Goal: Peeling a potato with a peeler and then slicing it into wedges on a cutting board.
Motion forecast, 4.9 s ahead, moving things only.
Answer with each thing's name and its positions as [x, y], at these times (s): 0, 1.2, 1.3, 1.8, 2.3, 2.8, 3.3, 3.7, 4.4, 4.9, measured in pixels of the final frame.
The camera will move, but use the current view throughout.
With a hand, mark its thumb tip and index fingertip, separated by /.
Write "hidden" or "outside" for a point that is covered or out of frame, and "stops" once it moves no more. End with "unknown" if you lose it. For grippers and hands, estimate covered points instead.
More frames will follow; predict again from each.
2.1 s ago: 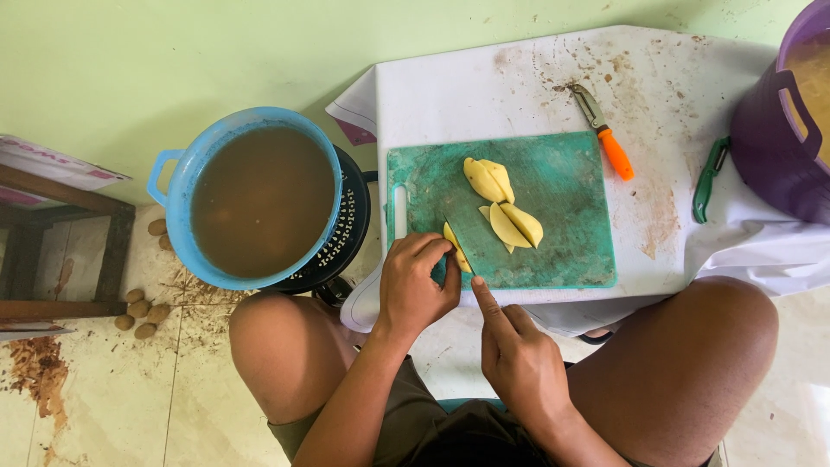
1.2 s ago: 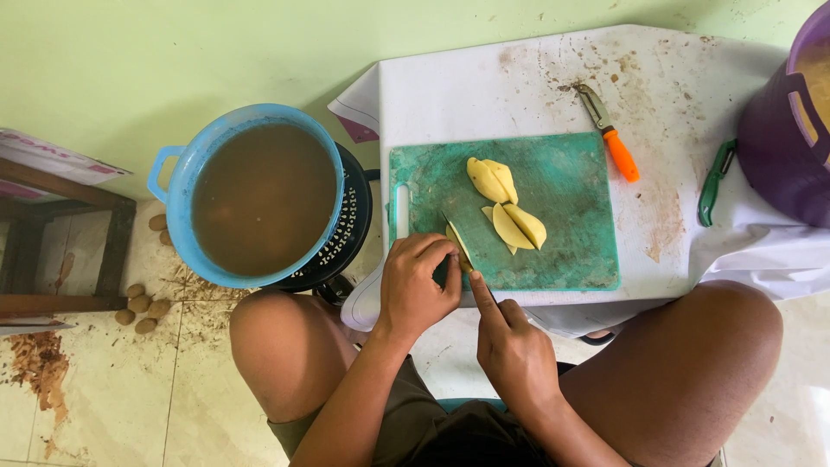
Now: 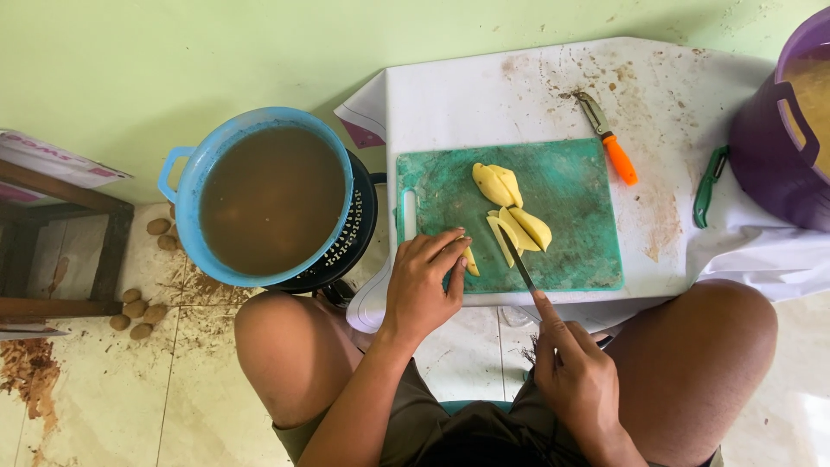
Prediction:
black-handled kitchen knife: [529, 283] [516, 292] [510, 295] [510, 295] [510, 294] [501, 289] [474, 285] [472, 284] [479, 291] [479, 282]
peeled potato wedge: [469, 258] [451, 254] [452, 252] [458, 272] [461, 272] [453, 247] stops
left hand: [459, 262]/[467, 241] [446, 264]/[444, 266] [448, 262]/[445, 261] [444, 259]/[460, 260] [444, 268]/[460, 261] [457, 254]/[447, 272] [453, 256]/[451, 270] [451, 254]/[449, 268] stops
right hand: [550, 333]/[541, 294] [530, 338]/[530, 296] [524, 337]/[522, 297] [525, 337]/[522, 296] [525, 338]/[522, 297] [510, 332]/[511, 284] [490, 340]/[481, 287] [488, 341]/[480, 286] [498, 350]/[489, 299] [497, 343]/[487, 289]

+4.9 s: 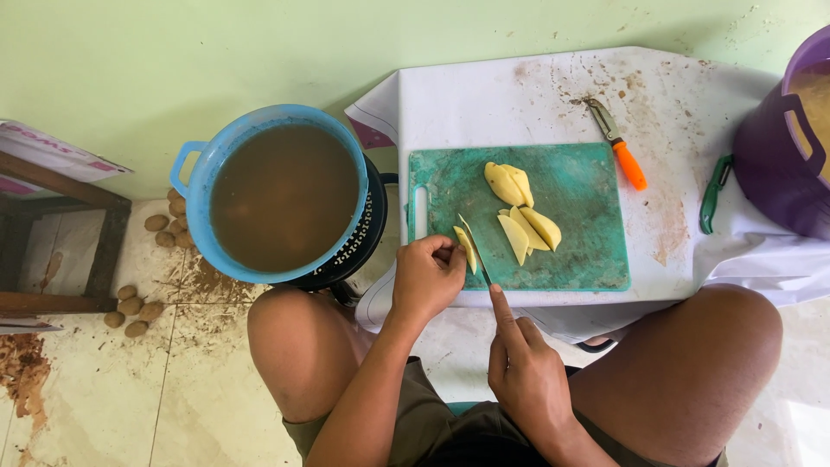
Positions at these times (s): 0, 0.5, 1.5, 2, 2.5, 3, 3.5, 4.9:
black-handled kitchen knife: [489, 280] [484, 280] [480, 281] [480, 276] [478, 271] [481, 277] [541, 287] [603, 269]
peeled potato wedge: [464, 249] [465, 249] [464, 248] [466, 246] [461, 242] [461, 240] [467, 246] [476, 216]
left hand: [458, 254]/[459, 261] [459, 251]/[462, 262] [461, 252]/[462, 262] [462, 251]/[462, 264] [460, 248]/[459, 266] [458, 247]/[459, 263] [459, 252]/[464, 259] [526, 235]/[561, 218]
right hand: [506, 342]/[497, 288] [502, 342]/[494, 287] [498, 342]/[487, 287] [498, 334]/[488, 281] [493, 324]/[486, 274] [495, 325]/[487, 277] [552, 330]/[550, 286] [604, 306]/[614, 269]

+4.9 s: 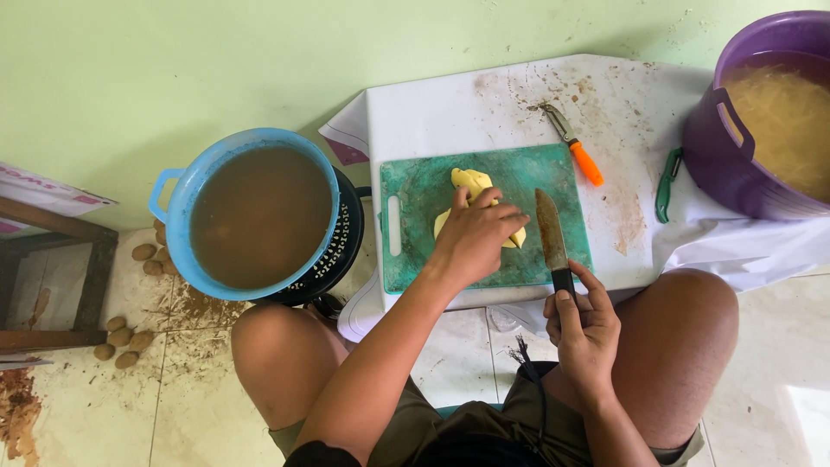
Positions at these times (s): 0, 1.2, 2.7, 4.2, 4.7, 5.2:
black-handled kitchen knife: [559, 263] [466, 281] [453, 286] [449, 283] [486, 292] [457, 290]
peeled potato wedge: [442, 223] [438, 220] [465, 224] stops
peeled potato wedge: [514, 231] [392, 241] [435, 258] stops
left hand: [489, 238]/[520, 219] [394, 247]/[392, 230] [432, 261]/[428, 258] stops
right hand: [562, 298]/[569, 263] [485, 318]/[478, 275] [468, 346]/[460, 293] [462, 331]/[456, 284] [500, 346]/[493, 300] [476, 349]/[466, 297]

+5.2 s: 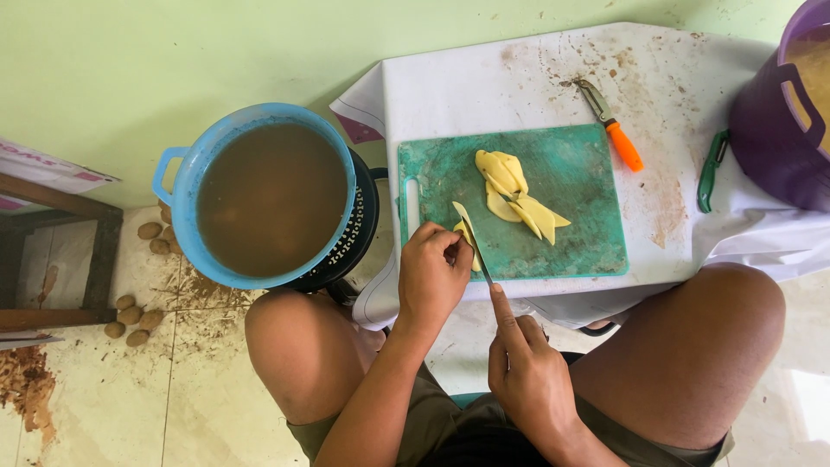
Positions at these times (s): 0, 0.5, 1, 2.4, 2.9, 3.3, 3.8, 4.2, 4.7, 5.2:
black-handled kitchen knife: [489, 279] [485, 280] [481, 278] [514, 276] [482, 277] [481, 278] [479, 273] [480, 275] [502, 275] [481, 277]
right hand: [508, 340]/[499, 287] [501, 345]/[493, 290] [496, 341]/[489, 285] [530, 331]/[523, 282] [500, 341]/[490, 287] [495, 342]/[488, 285] [492, 327]/[484, 275] [496, 331]/[487, 281] [519, 337]/[511, 284] [500, 338]/[488, 285]

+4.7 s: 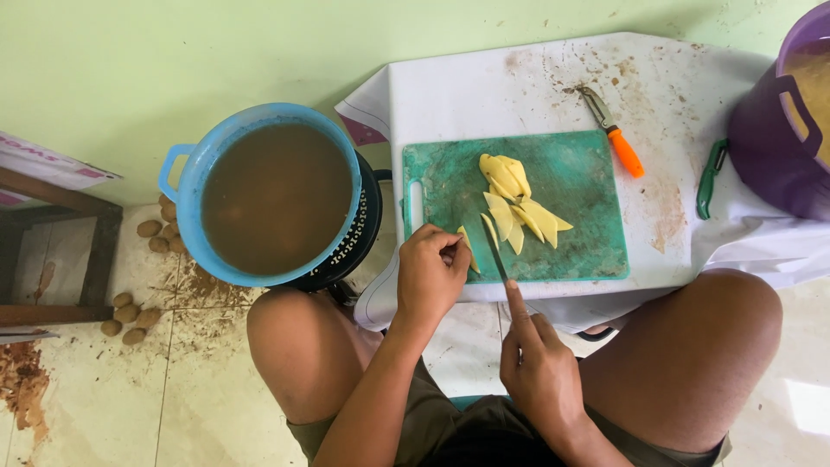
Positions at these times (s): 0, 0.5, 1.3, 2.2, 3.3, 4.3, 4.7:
black-handled kitchen knife: [504, 276] [484, 277] [479, 271] [547, 256] [501, 272] [479, 276] [476, 269]
peeled potato wedge: [467, 249] [467, 248] [463, 243] [487, 236] [466, 246] stops
left hand: [463, 248]/[461, 242] [462, 249]/[460, 246] [464, 248]/[462, 248] [471, 248]/[482, 230] [453, 241]/[452, 230] [460, 245]/[457, 240] [459, 246]/[460, 242]
right hand: [521, 338]/[514, 285] [502, 339]/[492, 285] [493, 326]/[485, 275] [568, 300]/[557, 264] [516, 326]/[510, 276] [498, 332]/[487, 281] [493, 320]/[483, 273]

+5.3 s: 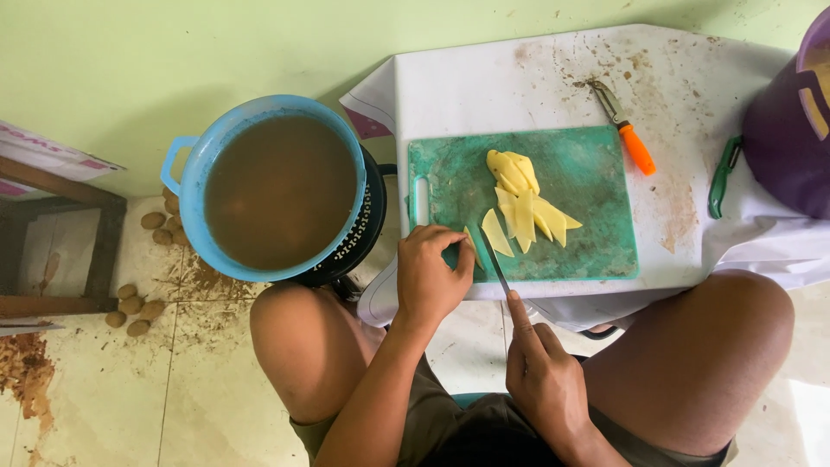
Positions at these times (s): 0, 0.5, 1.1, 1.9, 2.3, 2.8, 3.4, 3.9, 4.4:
black-handled kitchen knife: [504, 284] [489, 277] [491, 277] [487, 277] [485, 271] [489, 275] [521, 272] [547, 283] [555, 269]
peeled potato wedge: [472, 246] [469, 244] [470, 246] [470, 246] [468, 242] [470, 240] [486, 233] [487, 239] [478, 237]
left hand: [464, 246]/[465, 238] [463, 246]/[464, 242] [460, 246]/[461, 243] [460, 247]/[461, 242] [460, 247]/[462, 243] [463, 254]/[461, 234] [458, 262]/[480, 227] [462, 253]/[476, 233] [539, 274]/[529, 237]
right hand: [525, 344]/[515, 294] [509, 334]/[498, 283] [511, 334]/[500, 284] [508, 334]/[497, 282] [503, 324]/[491, 276] [512, 332]/[500, 282] [545, 320]/[533, 280] [572, 331]/[565, 289] [573, 315]/[563, 277]

